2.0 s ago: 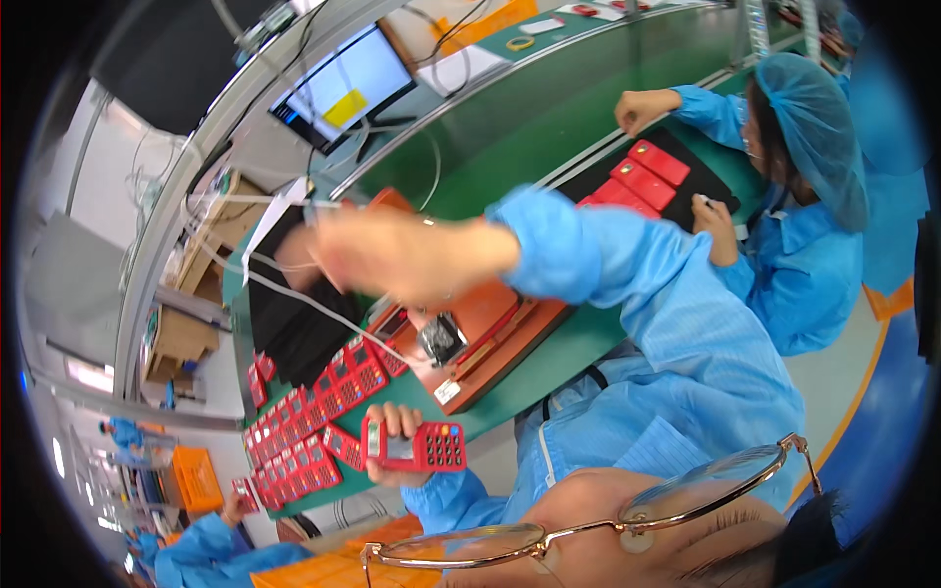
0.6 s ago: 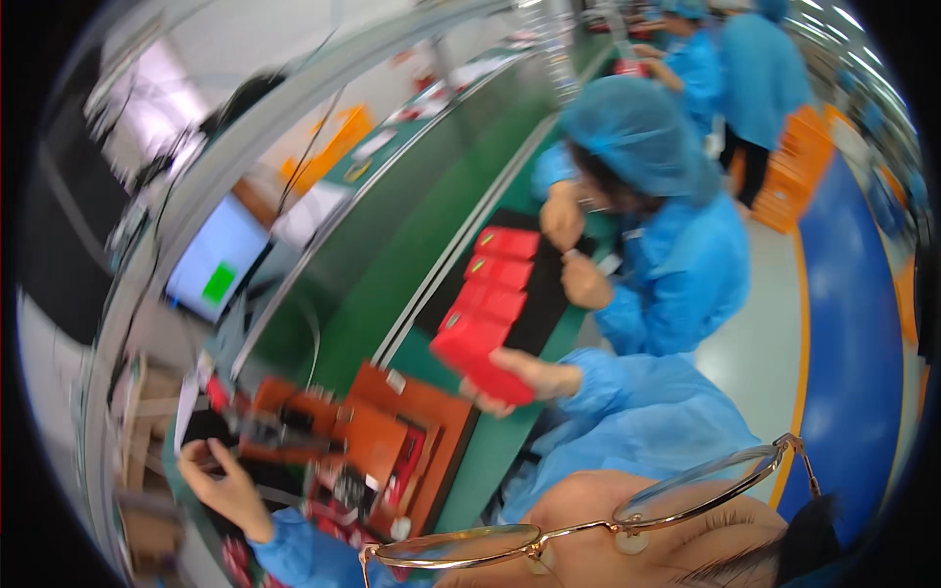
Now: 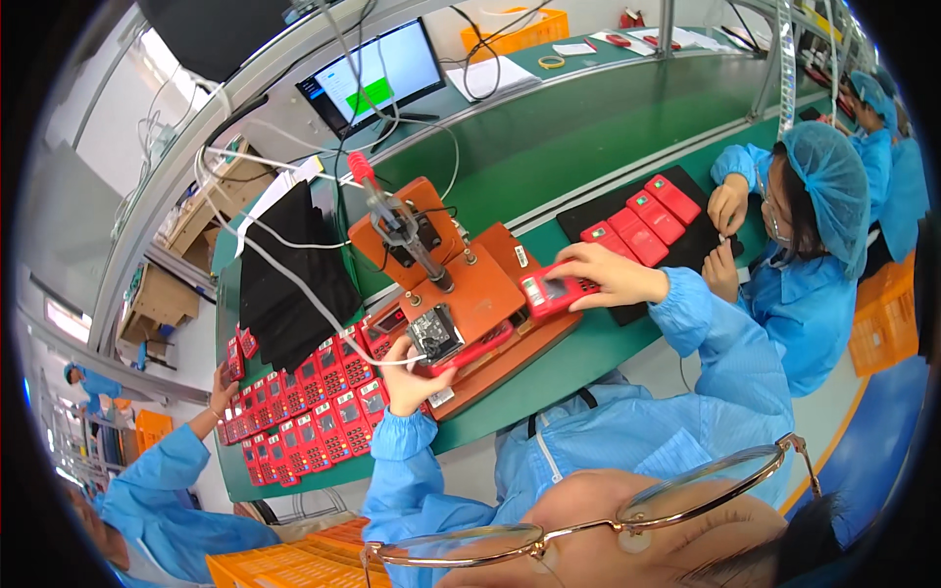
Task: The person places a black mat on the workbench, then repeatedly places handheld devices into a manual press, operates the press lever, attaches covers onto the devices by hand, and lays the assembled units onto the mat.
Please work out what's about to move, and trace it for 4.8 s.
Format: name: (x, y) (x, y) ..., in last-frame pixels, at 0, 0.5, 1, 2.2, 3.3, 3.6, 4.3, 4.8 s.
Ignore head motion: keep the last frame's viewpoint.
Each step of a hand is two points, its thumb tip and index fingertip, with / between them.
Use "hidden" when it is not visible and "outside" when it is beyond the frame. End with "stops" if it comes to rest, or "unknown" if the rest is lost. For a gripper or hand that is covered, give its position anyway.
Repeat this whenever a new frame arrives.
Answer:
red-handled press lever: (360, 168) (360, 168) (360, 168) (428, 267) (366, 162) stops
red handheld keypad device: (560, 290) (481, 344) (500, 331) stops
red handheld keypad device: (470, 350) (382, 453) (402, 450) (718, 199) (722, 133) hidden hidden hidden
left hand: (448, 373)/(426, 337) (248, 347)/(239, 324) (284, 427)/(286, 399) (498, 250)/(482, 215) (302, 284)/(277, 284) (321, 247)/(296, 247) (504, 323)/(478, 278) (488, 347)/(461, 308)
right hand: (573, 309)/(550, 273) (490, 349)/(470, 330) (518, 227)/(499, 217) (704, 200)/(698, 192) (594, 268)/(580, 247) (651, 320)/(646, 288) (450, 363)/(428, 307) (395, 417)/(372, 358)

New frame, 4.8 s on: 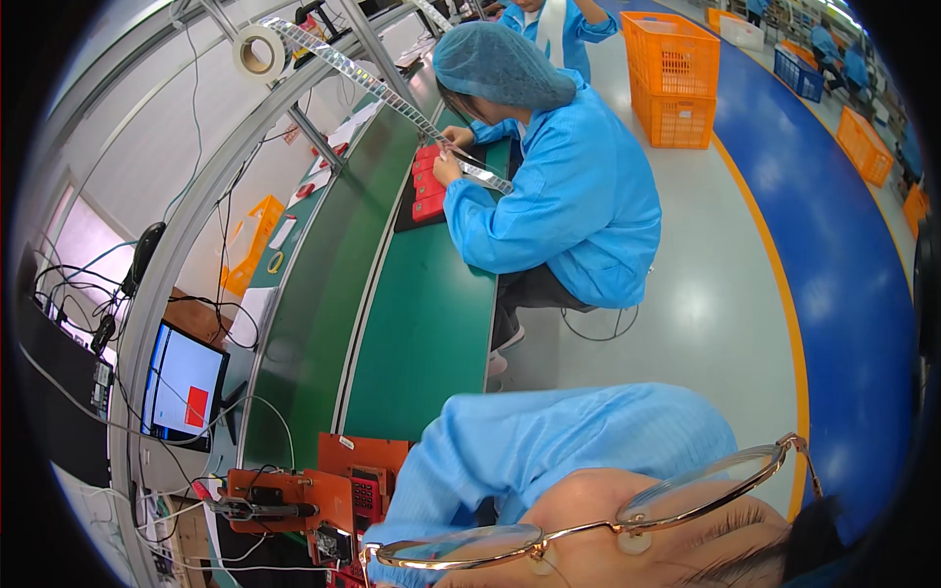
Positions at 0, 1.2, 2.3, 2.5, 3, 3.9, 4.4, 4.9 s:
red-handled press lever: (204, 492) (204, 492) (204, 492) (204, 492) (204, 492) (275, 531) (197, 492) (198, 485)
red handheld keypad device: (365, 500) (365, 500) (385, 578) outside outside (300, 536) (385, 395) (361, 397)
red handheld keypad device: hidden hidden (386, 450) (366, 514) stops
left hand: (384, 519)/(353, 508) outside outside/(366, 572) outside outside (279, 515)/(256, 493) (167, 463)/(153, 463) (398, 540)/(356, 543)
right hand: outside/(313, 586) (436, 405)/(428, 354) (417, 440)/(382, 441) (388, 498)/(360, 506) (301, 458)/(282, 455) (355, 563)/(282, 546) (380, 381)/(370, 409) (387, 405)/(353, 381)

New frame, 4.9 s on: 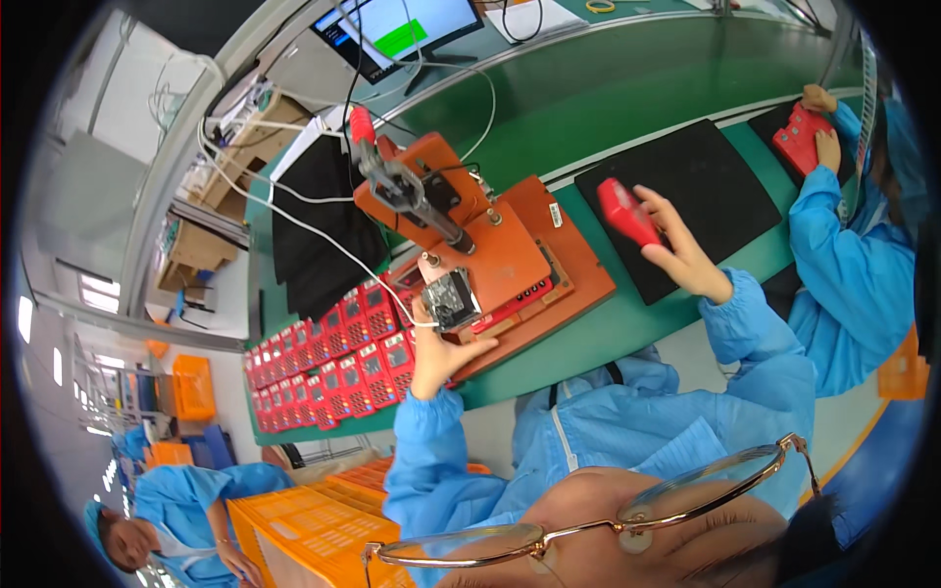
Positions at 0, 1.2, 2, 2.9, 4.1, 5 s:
red-handled press lever: (360, 125) (360, 125) (421, 249) (372, 122) (372, 122) (344, 116)
red handheld keypad device: (629, 215) (515, 306) (515, 306) (515, 306) (462, 335) (442, 411)
red handheld keypad device: (512, 306) (417, 429) (525, 295) (639, 217) stops
red handheld keypad device: (400, 363) (400, 363) hidden (431, 366) (600, 286) (506, 311)
left hand: (487, 339)/(446, 300) (379, 427)/(391, 387) (518, 291)/(490, 203) (461, 389)/(435, 345) (438, 350)/(428, 316) (392, 422)/(411, 371)
right hand: (645, 251)/(640, 195) (511, 186)/(482, 157) (521, 344)/(486, 284) (646, 232)/(646, 184) (616, 312)/(592, 262) (331, 142)/(325, 106)

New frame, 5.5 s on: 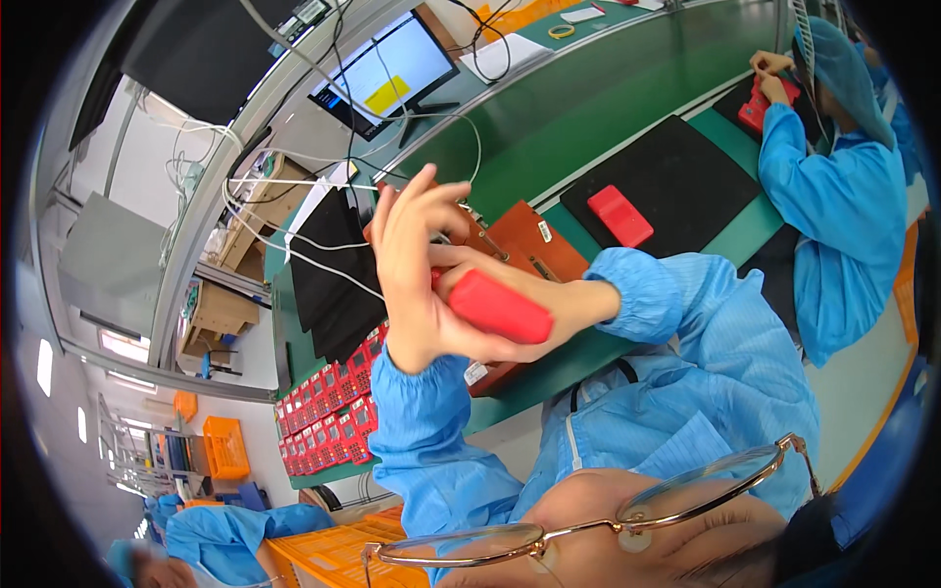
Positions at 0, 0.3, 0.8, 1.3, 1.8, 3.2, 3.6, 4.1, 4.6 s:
red-handled press lever: (437, 279) (420, 248) (356, 183) (356, 183) (356, 183) (355, 205) (432, 286) (385, 217) (363, 175)
red handheld keypad device: (500, 307) (645, 198) stops
red handheld keypad device: (509, 318) (509, 318) (509, 318) (509, 318) (514, 318) (445, 427) (441, 363) (616, 237) (653, 215)
red handheld keypad device: (430, 395) (430, 395) (430, 395) (425, 408) (618, 267) (511, 319) (513, 322) stops
left hand: (521, 331)/(460, 234) (457, 205)/(432, 180) (423, 366)/(389, 367) (415, 418)/(420, 406) (506, 340)/(468, 316) (410, 440)/(413, 396) (499, 378)/(421, 317) (366, 145)/(325, 131) (472, 365)/(446, 345)
right hand: (480, 359)/(429, 284) (636, 203)/(624, 196) (657, 202)/(659, 178) (594, 351)/(572, 290) (644, 245)/(607, 257) (358, 259)/(337, 226) (478, 382)/(416, 318) (603, 271)/(593, 260) (654, 223)/(641, 211)

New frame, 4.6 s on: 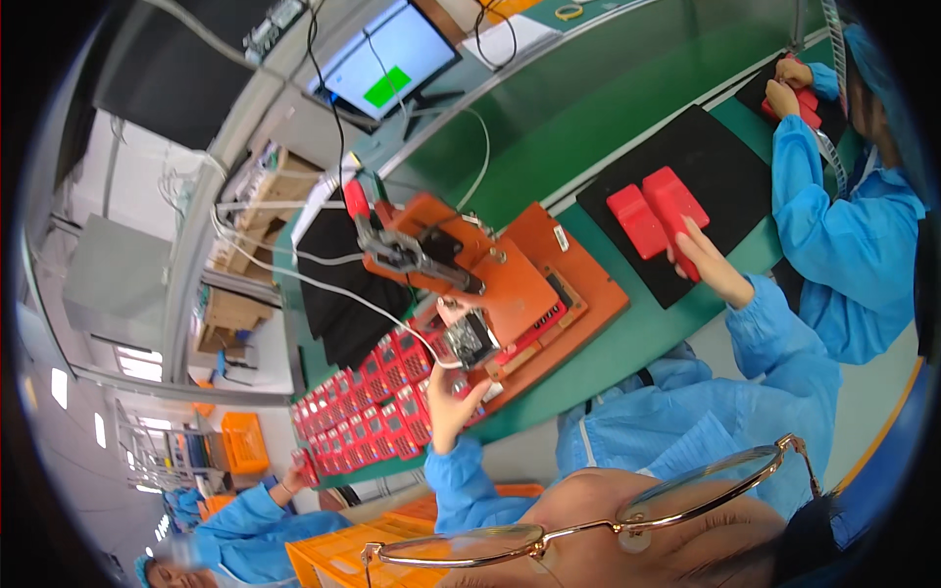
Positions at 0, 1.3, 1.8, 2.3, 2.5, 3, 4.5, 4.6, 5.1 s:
red-handled press lever: (356, 200) (356, 200) (426, 333) (374, 273) (352, 199) (359, 195) (359, 195) (359, 195) (350, 241)
red handheld keypad device: (675, 228) (521, 339) (521, 339) (521, 339) (521, 339) (521, 339) (464, 462) (469, 466) (467, 447)
red handheld keypad device: (529, 331) (464, 439) (446, 404) (705, 180) (702, 187) hidden (705, 190) stops
red handheld keypad device: hidden hidden hidden hidden hidden (467, 395) (524, 340) (524, 340) hidden
left hand: (484, 377)/(457, 357) (406, 453)/(416, 412) (489, 443)/(399, 391) (367, 151)/(328, 137) (336, 177)/(321, 168) (485, 409)/(459, 384) (420, 463)/(433, 434) (426, 469)/(438, 439) (441, 462)/(436, 416)
right hand: (675, 234)/(660, 217) (469, 207)/(443, 182) (493, 418)/(419, 363) (695, 182)/(693, 165) (699, 190)/(702, 161) (669, 210)/(651, 173) (540, 343)/(518, 325) (552, 336)/(527, 319) (365, 285)/(338, 263)

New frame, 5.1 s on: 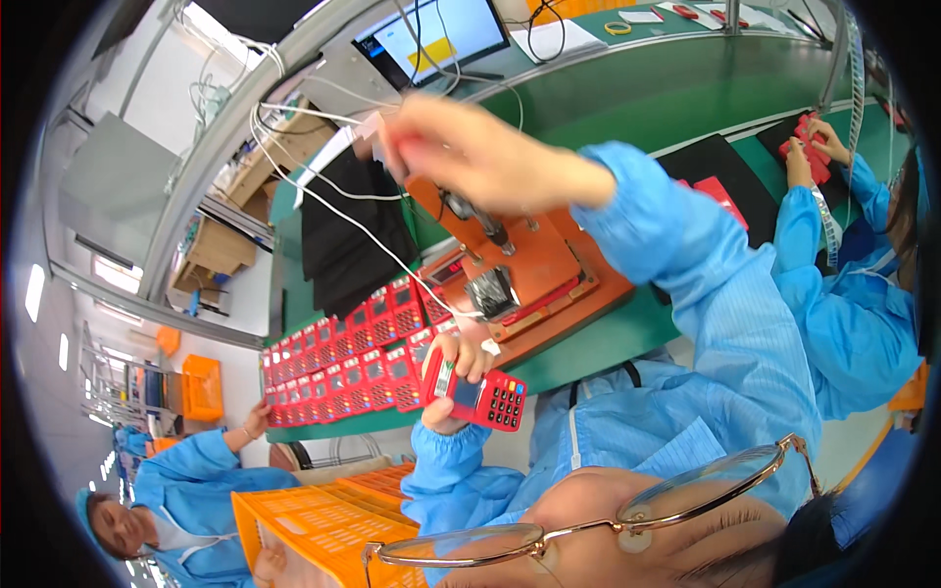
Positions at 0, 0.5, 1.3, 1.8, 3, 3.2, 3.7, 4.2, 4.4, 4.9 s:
red-handled press lever: (412, 150) (478, 237) (423, 121) (423, 121) (486, 242) (481, 238) (412, 127) (419, 118) stops
red handheld keypad device: (473, 391) (533, 277) (700, 241) (601, 269) hidden hidden (539, 297) stops
red handheld keypad device: hidden hidden (540, 302) (508, 315) (481, 346) (567, 285) (756, 176) (740, 192) (735, 194) (710, 202)
red handheld keypad device: (422, 354) (422, 354) (422, 354) (422, 354) (422, 354) (422, 354) (422, 354) (422, 354) (456, 350) (568, 387)
left hand: (444, 404)/(443, 356) (578, 302)/(541, 206) (446, 320)/(430, 306) (490, 333)/(467, 301) (476, 406)/(415, 333) (584, 325)/(502, 213) (427, 57)/(397, 39) (479, 394)/(444, 351) (463, 379)/(446, 347) (513, 384)/(534, 378)
right hand: (422, 190)/(397, 165) (508, 356)/(476, 267) (711, 240)/(677, 235) (613, 291)/(592, 253) (522, 344)/(467, 288) (525, 324)/(491, 263) (748, 171)/(743, 166) (729, 181)/(738, 154) (698, 182)/(693, 144) (572, 426)/(558, 345)

